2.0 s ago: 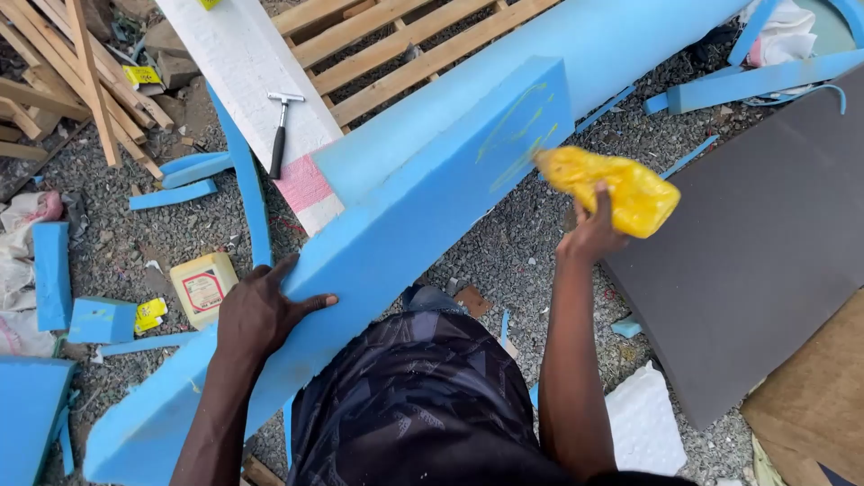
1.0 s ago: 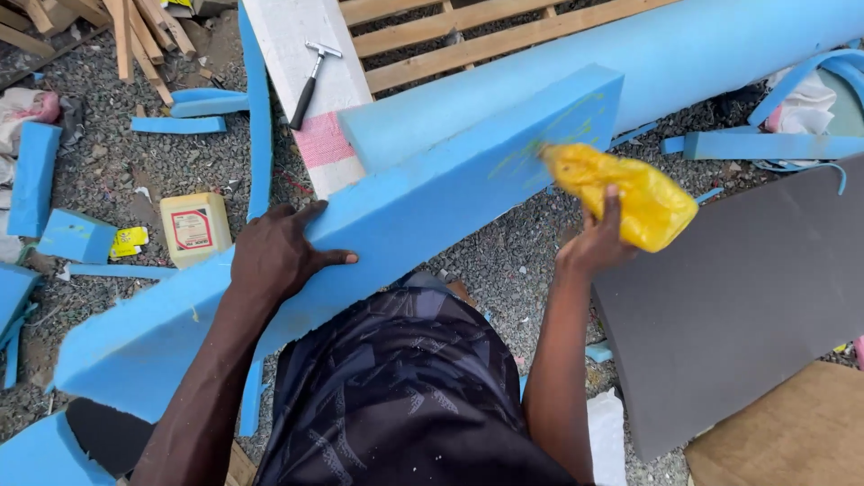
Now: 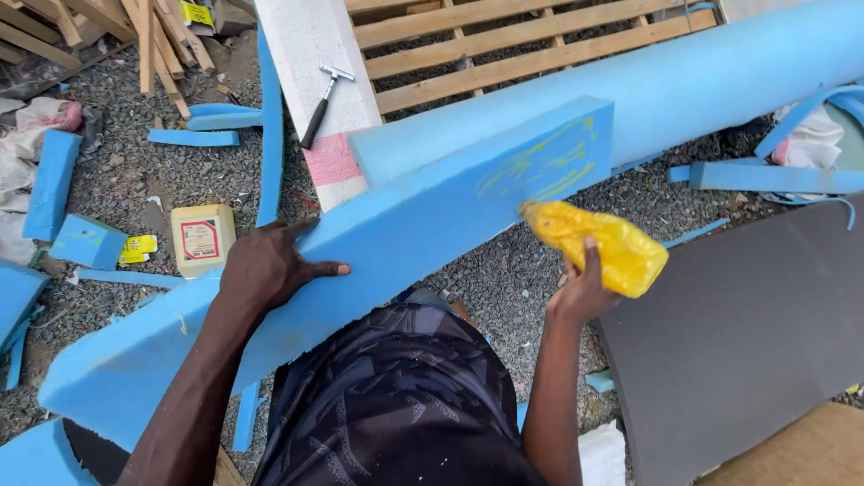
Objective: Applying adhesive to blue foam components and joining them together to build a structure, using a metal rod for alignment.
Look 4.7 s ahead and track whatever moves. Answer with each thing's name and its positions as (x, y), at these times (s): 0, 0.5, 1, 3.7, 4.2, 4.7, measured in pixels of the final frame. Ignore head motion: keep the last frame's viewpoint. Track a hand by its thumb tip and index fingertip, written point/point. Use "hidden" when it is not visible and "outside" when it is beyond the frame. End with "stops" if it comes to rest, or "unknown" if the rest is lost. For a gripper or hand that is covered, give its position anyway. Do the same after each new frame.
long blue foam slab: (354, 257) (325, 231) (130, 278) hidden (202, 244) (208, 231)
yellow glue bottle: (597, 243) (531, 229) (420, 126) (401, 102) stops
left hand: (350, 270)/(315, 223) (306, 263)/(267, 211) (127, 344)/(44, 355) unknown
right hand: (592, 233)/(620, 250) (552, 225)/(549, 229) (432, 86)/(424, 92) (275, 74)/(277, 76) (271, 211)/(268, 189) (278, 202)/(288, 194)

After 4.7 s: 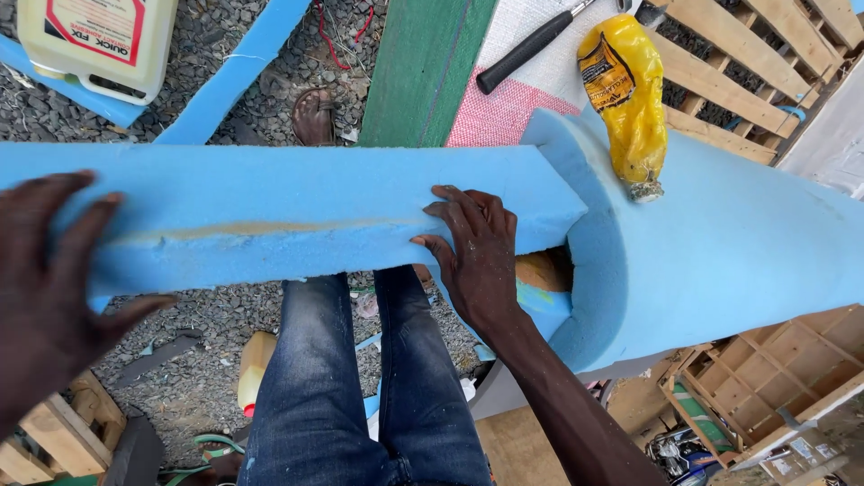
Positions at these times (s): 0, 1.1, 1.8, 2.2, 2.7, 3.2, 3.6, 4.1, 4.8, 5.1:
long blue foam slab: (243, 216) (212, 210) (354, 250) (222, 219) (225, 153) (239, 185) (292, 186) (288, 183) (318, 202) (296, 220)
left hand: (177, 296)/(112, 198) (341, 243)/(386, 199) (504, 245)/(489, 185) (515, 196)/(466, 186) (536, 142)/(512, 135) (517, 238)/(496, 224) (540, 237)/(506, 233) (518, 268)/(504, 211) (541, 261)/(509, 266) (541, 255)/(523, 253)
right hand: (416, 237)/(429, 213) (663, 274)/(660, 265) (664, 274)/(664, 269) (673, 277)/(672, 266) (667, 287)/(664, 273) (673, 288)/(665, 275) (672, 287)/(666, 270) (671, 291)/(665, 273) (665, 284)/(663, 268) (667, 283)/(661, 269)

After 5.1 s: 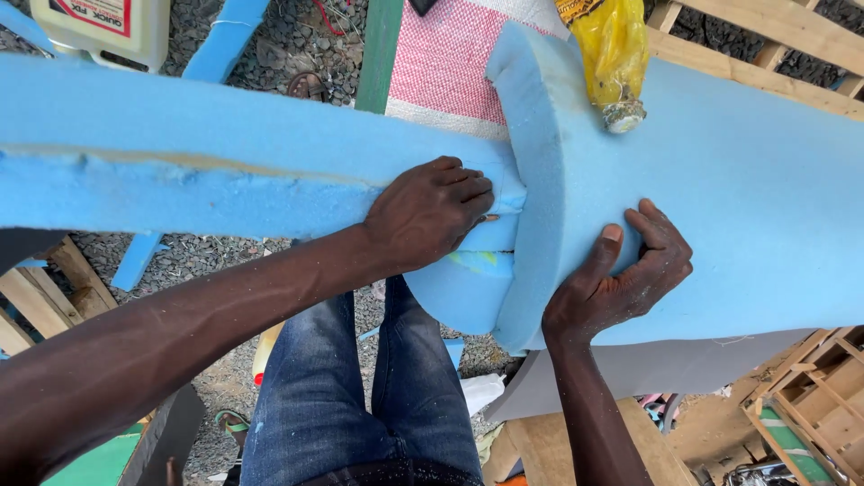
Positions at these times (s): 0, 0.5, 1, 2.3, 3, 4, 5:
long blue foam slab: (189, 155) (178, 138) (161, 104) (102, 107) (159, 108) (161, 92) (179, 105)
left hand: (497, 210)/(478, 209) (501, 215)/(497, 176) (511, 205)/(509, 194) (431, 208)/(426, 136) (498, 151)/(497, 136) (500, 155)/(502, 168) (444, 239)/(471, 170)
right hand: (624, 231)/(628, 218) (618, 224)/(624, 213) (618, 220)/(623, 211) (421, 164)/(450, 156) (734, 244)/(727, 224) stops

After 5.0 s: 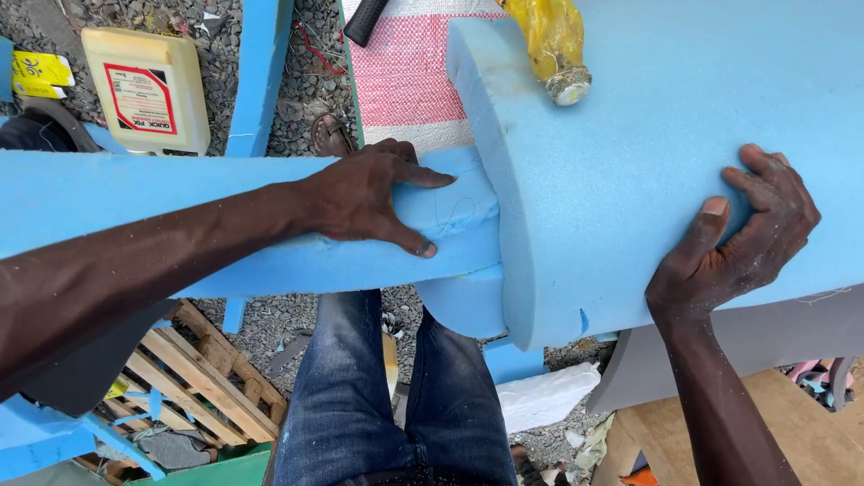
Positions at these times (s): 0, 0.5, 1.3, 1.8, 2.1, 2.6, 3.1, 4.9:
long blue foam slab: (162, 203) (151, 203) (234, 240) (212, 256) (238, 272) (247, 223) (302, 196) (302, 196)
left hand: (426, 256)/(452, 178) (414, 249)/(443, 149) (470, 165)/(497, 167) (457, 172)/(443, 156) (455, 177)/(443, 142) (463, 162)/(448, 142) (603, 192)/(596, 118) (766, 6)/outside
right hand: (725, 206)/(723, 177) (717, 206)/(718, 178) (720, 192)/(723, 166) (739, 197)/(732, 171) (752, 200)/(739, 171) (727, 199)/(718, 173) (736, 201)/(734, 172) outside

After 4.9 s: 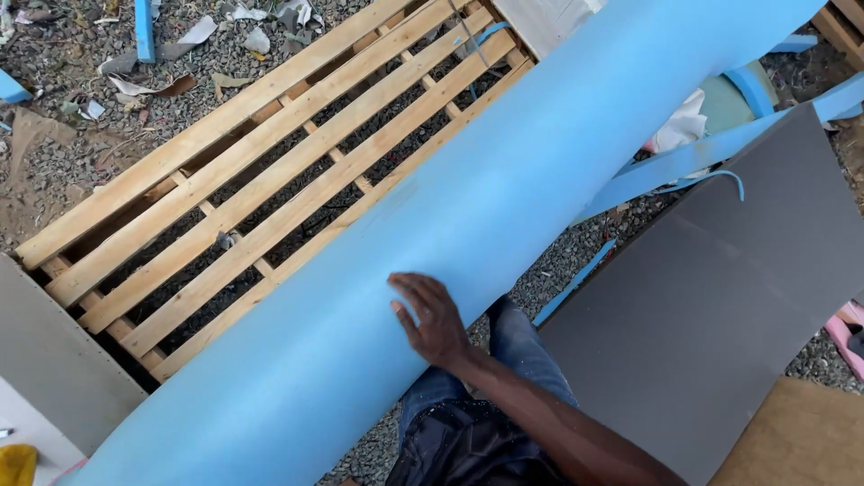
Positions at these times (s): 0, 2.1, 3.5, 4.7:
thin metal blade: (468, 34) (444, 40) outside outside
left hand: (80, 450)/(51, 423) (529, 128)/(516, 120) outside outside
right hand: (393, 305)/(387, 280) (470, 64)/(474, 72) outside outside

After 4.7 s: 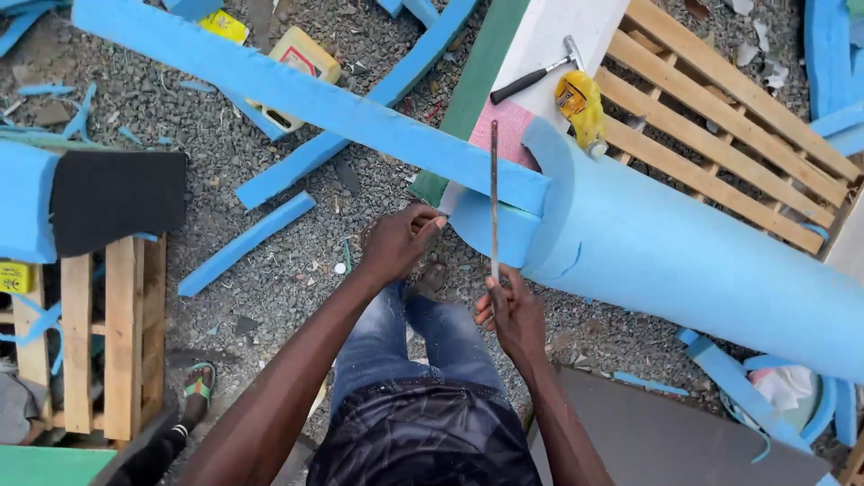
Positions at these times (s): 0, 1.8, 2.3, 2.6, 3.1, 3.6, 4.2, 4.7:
long blue foam slab: (311, 101) hidden (323, 110) (323, 113) (316, 106) (318, 108) (317, 114) (321, 126)
thin metal blade: (494, 203) (499, 223) (503, 211) (496, 215) (495, 207) (482, 213) (475, 207) (475, 205)
right hand: (493, 281)/(487, 270) (476, 275)/(463, 276) (478, 260)/(466, 262) (469, 271)/(457, 273) (466, 258)/(454, 265) (456, 268)/(448, 274) (452, 260)/(446, 268) (454, 247)/(455, 248)

